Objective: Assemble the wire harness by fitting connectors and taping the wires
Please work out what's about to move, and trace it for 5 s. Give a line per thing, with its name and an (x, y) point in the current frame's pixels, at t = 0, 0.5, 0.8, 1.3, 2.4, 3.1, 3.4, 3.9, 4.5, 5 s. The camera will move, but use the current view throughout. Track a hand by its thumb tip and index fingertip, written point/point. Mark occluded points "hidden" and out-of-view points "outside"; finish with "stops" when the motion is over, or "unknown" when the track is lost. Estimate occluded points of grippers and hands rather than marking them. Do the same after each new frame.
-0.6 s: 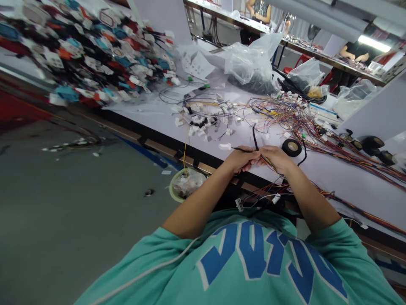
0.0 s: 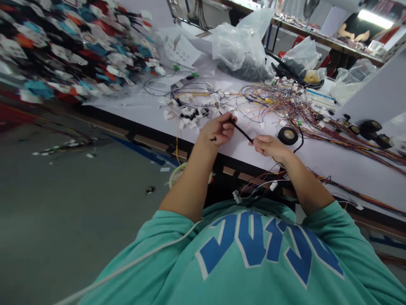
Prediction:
black tape roll: (288, 136) (288, 136) (288, 136) (288, 136) (288, 136) (288, 136) (288, 139) (294, 140) (297, 146) (299, 157)
multicolored wire harness with white connectors: (277, 169) (280, 170) (281, 171) (282, 166) (297, 169) (295, 169) (290, 170) (288, 166) (290, 167) (292, 168)
left hand: (232, 117)/(234, 119) (240, 198)/(234, 198) (235, 186)/(229, 184) (248, 106)/(243, 113) (325, 120)/(320, 129) (319, 129)/(312, 133) (293, 122)/(288, 126) (288, 126)/(283, 126) (290, 136)/(293, 134) (298, 138)/(296, 142)
right hand: (251, 142)/(249, 147) (258, 127)/(258, 132) (267, 134)/(264, 136) (260, 142)/(260, 146) (330, 117)/(328, 118) (329, 119)/(327, 117) (294, 141)/(288, 136) (299, 148)/(295, 138) (297, 150)/(291, 140) (310, 132)/(303, 130)

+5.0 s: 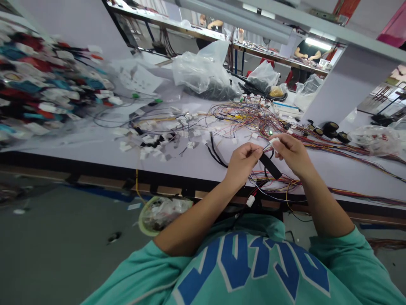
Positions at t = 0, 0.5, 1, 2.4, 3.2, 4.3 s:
black tape roll: (270, 166) (269, 166) (266, 156) (268, 154) (247, 140) (261, 128)
left hand: (263, 149)/(262, 153) (261, 152)/(259, 156) (258, 147)/(256, 149) (264, 158)/(260, 157) (257, 138)/(258, 148) (267, 144)/(259, 137)
right hand: (272, 142)/(268, 140) (266, 140)/(264, 140) (260, 158)/(258, 152) (267, 149)/(265, 145) (260, 150)/(267, 151) (268, 143)/(275, 143)

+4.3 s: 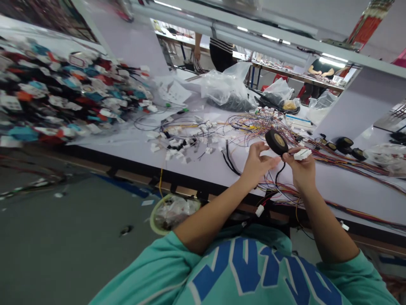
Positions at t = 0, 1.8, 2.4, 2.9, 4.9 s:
black tape roll: (277, 141) (284, 179) (270, 151) (288, 176) hidden
left hand: (280, 157)/(273, 148) (289, 195)/(284, 165) (280, 158)/(276, 156) (292, 196)/(287, 168) (270, 159)/(262, 163)

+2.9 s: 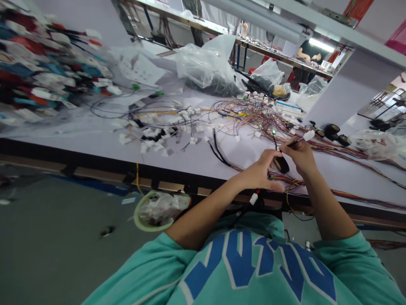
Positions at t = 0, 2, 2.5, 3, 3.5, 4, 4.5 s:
black tape roll: (281, 164) hidden (245, 163) (256, 151) (247, 170) (246, 167) hidden
left hand: (285, 183)/(280, 156) (262, 147)/(254, 152) (257, 142)/(248, 150) (255, 149)/(252, 153) (255, 150)/(252, 155) (252, 151)/(249, 156) (258, 156)/(257, 158)
right hand: (280, 146)/(285, 148) (259, 155)/(255, 154) (254, 177)/(240, 177) (257, 155)/(253, 152) (252, 160)/(256, 160) (252, 188)/(241, 185) (256, 155)/(249, 154)

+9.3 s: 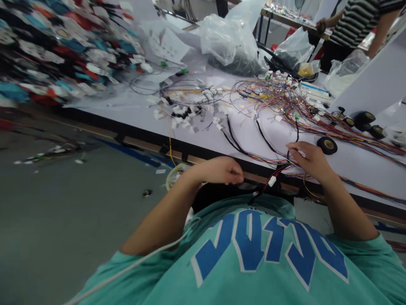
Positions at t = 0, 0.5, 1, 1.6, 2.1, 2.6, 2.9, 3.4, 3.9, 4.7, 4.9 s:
left hand: (241, 176)/(237, 181) (251, 199)/(252, 197) (246, 193)/(247, 190) (251, 188)/(250, 193) (261, 171)/(257, 174) (238, 154)/(241, 155) (237, 149)/(244, 151) (240, 142)/(242, 143) (242, 125)/(242, 134) (248, 134)/(242, 134) (249, 129)/(243, 133)
right hand: (291, 151)/(283, 149) (293, 162)/(284, 161) (275, 168)/(268, 167) (286, 166)/(284, 163) (291, 166)/(289, 162) (349, 175)/(345, 168) (340, 196)/(333, 189) (374, 144)/(382, 145) (250, 125)/(252, 134) (251, 148)/(249, 149) (251, 142)/(251, 149)

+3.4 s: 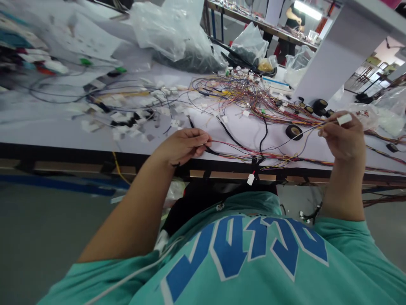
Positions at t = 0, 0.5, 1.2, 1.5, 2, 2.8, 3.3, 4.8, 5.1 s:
multicolored wire harness with white connectors: (256, 157) (253, 157) (249, 157) (249, 155) (249, 155) (249, 151) (250, 151) (254, 149) (255, 149)
left hand: (207, 141)/(209, 141) (204, 122)/(206, 132) (214, 132)/(207, 133) (214, 126)/(208, 131) (208, 129)/(211, 131) (213, 118)/(216, 119) (215, 109)/(220, 111) (256, 120)/(250, 127) (259, 130)/(255, 137)
right hand: (323, 121)/(329, 121) (213, 121)/(218, 130) (221, 145)/(220, 147) (220, 140)/(221, 147) (219, 142)/(218, 149) (223, 133)/(223, 139) (227, 127)/(228, 132) (244, 114)/(245, 119) (257, 112)/(254, 118)

